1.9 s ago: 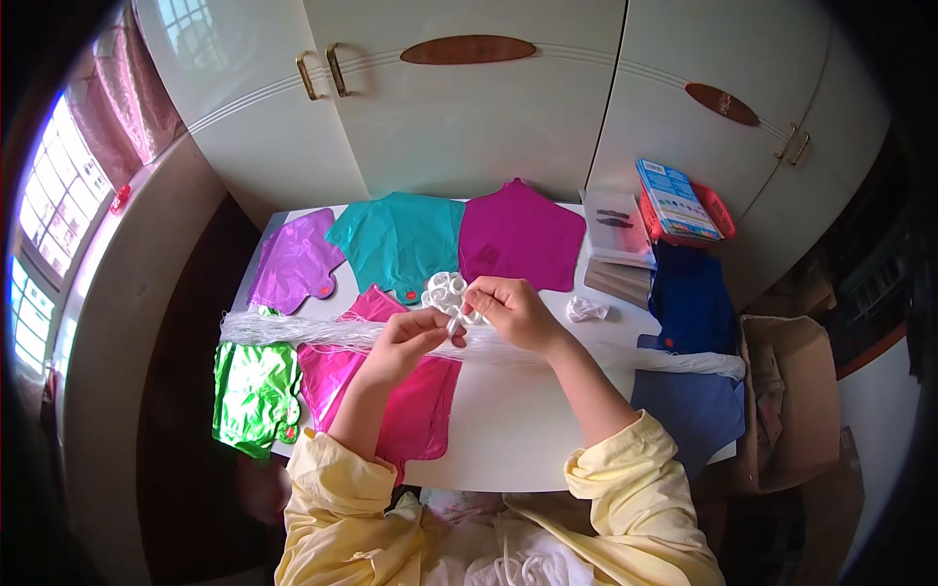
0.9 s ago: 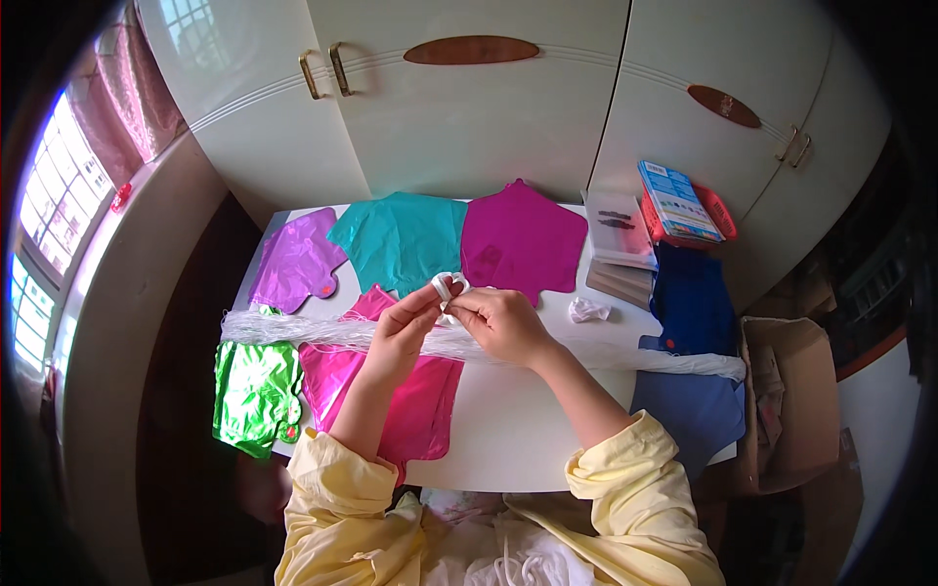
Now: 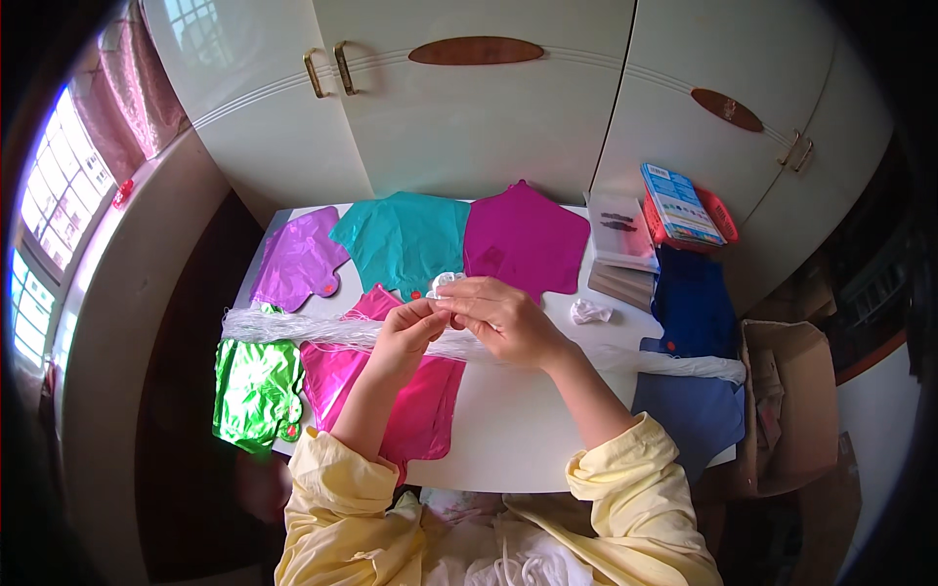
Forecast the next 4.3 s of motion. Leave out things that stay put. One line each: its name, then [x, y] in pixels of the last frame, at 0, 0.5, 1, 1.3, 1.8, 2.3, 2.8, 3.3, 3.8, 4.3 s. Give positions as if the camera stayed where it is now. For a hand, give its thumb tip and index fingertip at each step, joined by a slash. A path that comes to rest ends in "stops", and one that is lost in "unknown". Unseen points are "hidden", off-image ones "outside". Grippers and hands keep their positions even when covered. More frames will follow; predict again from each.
white string: [437, 297] [449, 314] [471, 291] [463, 298] [467, 296] hidden hidden hidden hidden hidden
white string: hidden hidden hidden hidden hidden hidden hidden hidden [463, 347] [484, 337]
left hand: [442, 312]/[454, 314] [442, 317]/[451, 321] [416, 294]/[408, 285] [413, 294]/[410, 289] [420, 297]/[420, 291] [443, 337]/[442, 329] [442, 349]/[442, 342] [452, 353]/[451, 345] [449, 350]/[449, 341] [471, 351]/[468, 343]
right hand: [465, 308]/[445, 297] [457, 317]/[454, 313] [480, 286]/[478, 285] [466, 293]/[471, 290] [473, 293]/[474, 294] [480, 343]/[479, 340] [478, 352]/[476, 346] [474, 355]/[475, 349] [477, 347]/[481, 348] [498, 332]/[498, 335]

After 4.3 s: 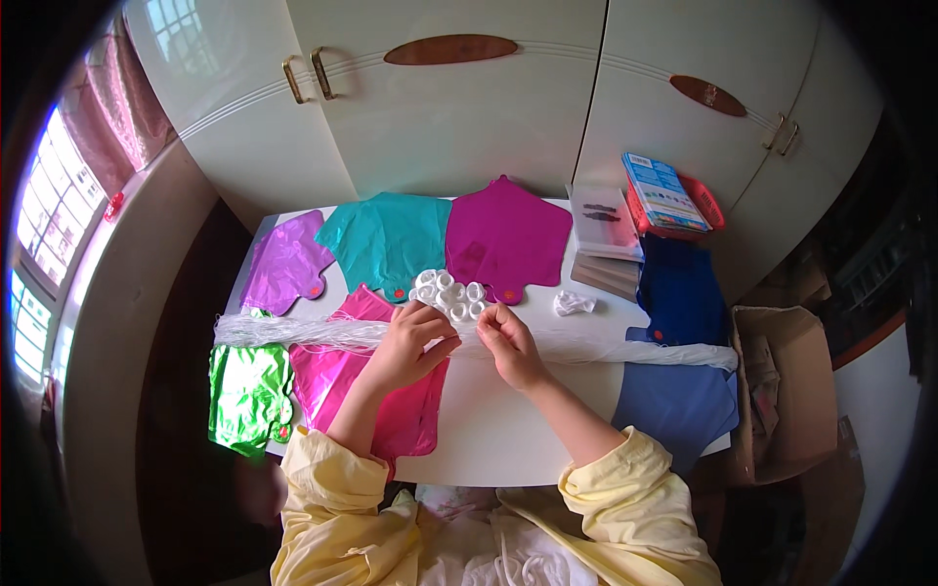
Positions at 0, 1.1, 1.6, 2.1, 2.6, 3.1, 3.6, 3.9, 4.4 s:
white string: [466, 331] [447, 225] [451, 245] [456, 312] [467, 325] [451, 320] [460, 339] [453, 318] [461, 339]
left hand: [454, 346]/[451, 338] [397, 92]/[426, 117] [400, 143]/[432, 161] [419, 290]/[433, 287] [455, 340]/[462, 339] [445, 328]/[460, 326] [450, 332]/[455, 332] [442, 312]/[447, 321] [445, 334]/[448, 340]
right hand: [480, 326]/[480, 329] [468, 331]/[464, 348] [499, 321]/[491, 290] [477, 319]/[467, 335] [485, 321]/[481, 320] [463, 345]/[461, 346] [473, 341]/[467, 342] [468, 347]/[464, 348] [476, 336]/[474, 338]

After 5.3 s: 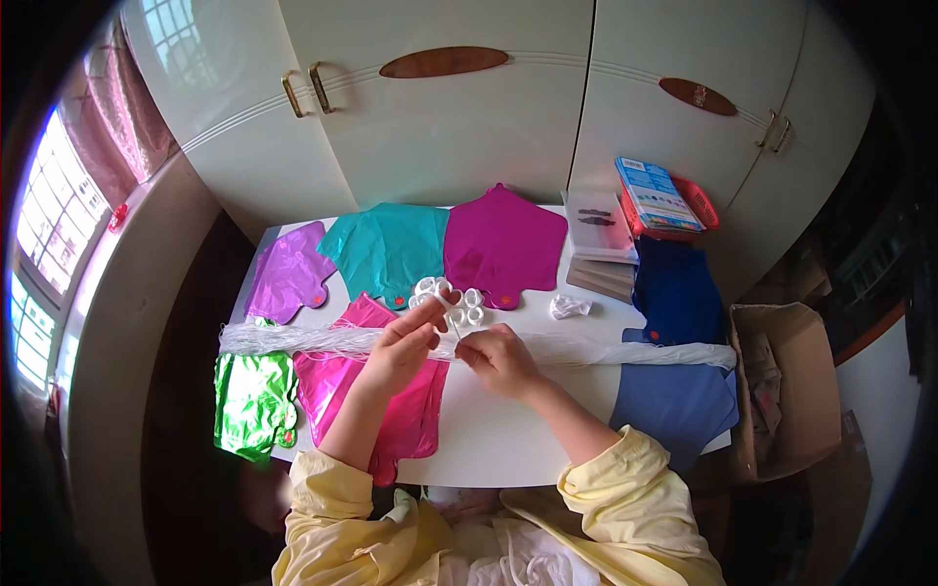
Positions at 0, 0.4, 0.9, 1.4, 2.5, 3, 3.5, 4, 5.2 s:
white string: [447, 311] [440, 312] [453, 316] [459, 342] [460, 357] [446, 329] [450, 313] [456, 351] [463, 344]
left hand: [435, 326]/[451, 304] [422, 327]/[433, 310] [441, 328]/[445, 309] [444, 340]/[453, 342] [453, 354]/[458, 356] [433, 336]/[451, 332] [439, 329]/[454, 334] [447, 349]/[460, 352] [455, 354]/[471, 348]
right hand: [461, 351]/[465, 353] [461, 354]/[466, 356] [463, 352]/[467, 353] [472, 342]/[477, 345] [465, 352]/[469, 353] [465, 341]/[468, 347] [460, 355]/[464, 356] [468, 339]/[470, 341] [472, 334]/[473, 332]

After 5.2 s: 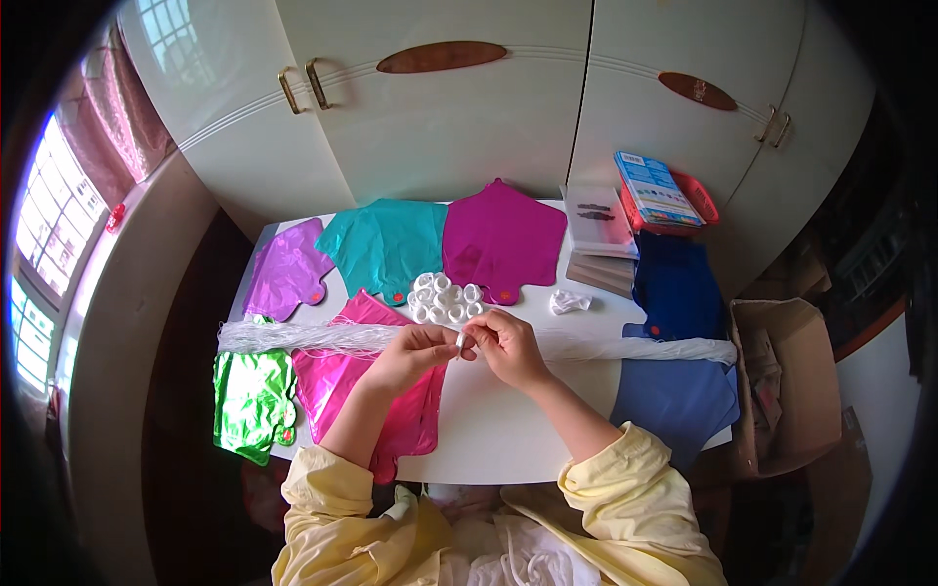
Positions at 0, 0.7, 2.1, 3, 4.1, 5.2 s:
white string: [460, 340] [457, 319] [457, 327] [458, 335] [450, 303] hidden
left hand: [453, 350]/[469, 344] [451, 338]/[462, 314] [454, 343]/[463, 332] [454, 341]/[445, 327] [438, 320]/[440, 295] [425, 341]/[420, 336]
right hand: [469, 330]/[470, 328] [466, 334]/[473, 334] [465, 335]/[467, 319] [464, 334]/[463, 331] [461, 306]/[463, 303] [459, 347]/[460, 341]

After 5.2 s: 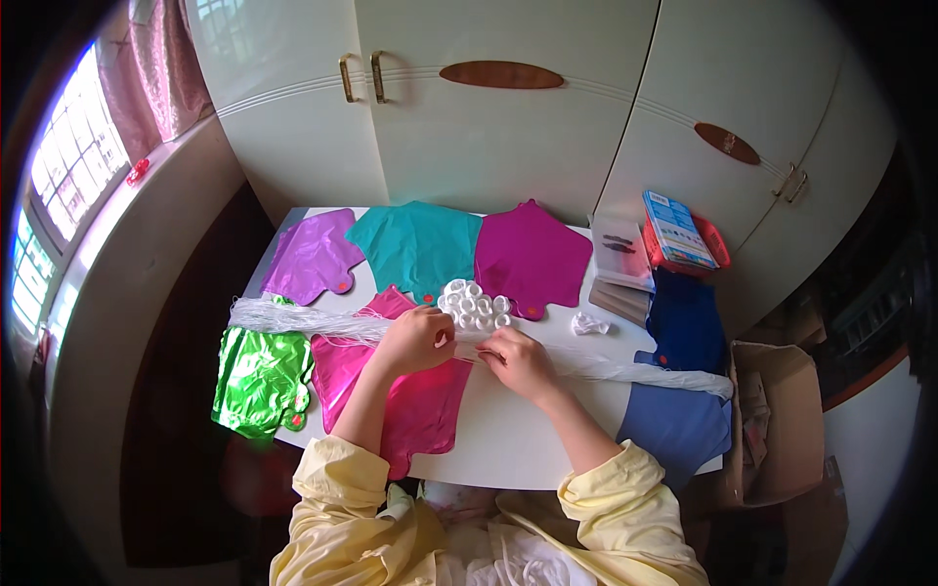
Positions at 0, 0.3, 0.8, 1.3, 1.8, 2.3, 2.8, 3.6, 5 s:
white string: hidden hidden hidden [483, 347] [467, 330] [476, 323] [490, 340] [482, 311] [494, 309]
left hand: [450, 344]/[446, 338] [446, 353]/[440, 345] [448, 348]/[448, 341] [484, 352]/[483, 343] [446, 321]/[445, 310] [426, 292]/[429, 278] [483, 348]/[491, 330] [436, 307]/[440, 314] [440, 309]/[444, 319]
right hand: [483, 353]/[485, 348] [483, 353]/[485, 347] [482, 356]/[482, 348] [475, 358]/[475, 334] [493, 349]/[483, 351] [519, 324]/[507, 334] [486, 352]/[482, 353] [530, 308]/[519, 312] [546, 303]/[534, 304]

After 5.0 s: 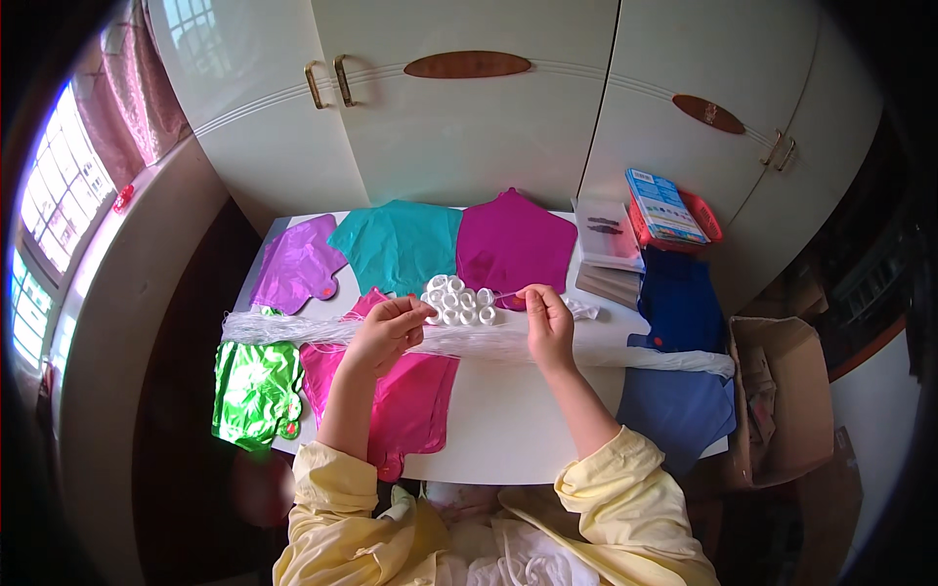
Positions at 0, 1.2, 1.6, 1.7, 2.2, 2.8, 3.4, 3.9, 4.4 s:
white string: [476, 303] [446, 304] [449, 336] [446, 301] [459, 337] [425, 317] [431, 277] [452, 325] [459, 340]
left hand: [422, 307]/[427, 317] [413, 305]/[428, 279] [416, 307]/[430, 315] [429, 302]/[445, 290] [438, 320]/[444, 340] [405, 303]/[425, 303] [428, 298]/[434, 271] [445, 318]/[445, 320] [447, 332]/[450, 348]
right hand: [529, 292]/[518, 295] [478, 337]/[476, 337] [476, 336]/[476, 340] [473, 344]/[473, 348] [483, 332]/[488, 337] [478, 330]/[482, 334] [467, 348]/[470, 348] [477, 336]/[477, 335] [480, 330]/[481, 333]

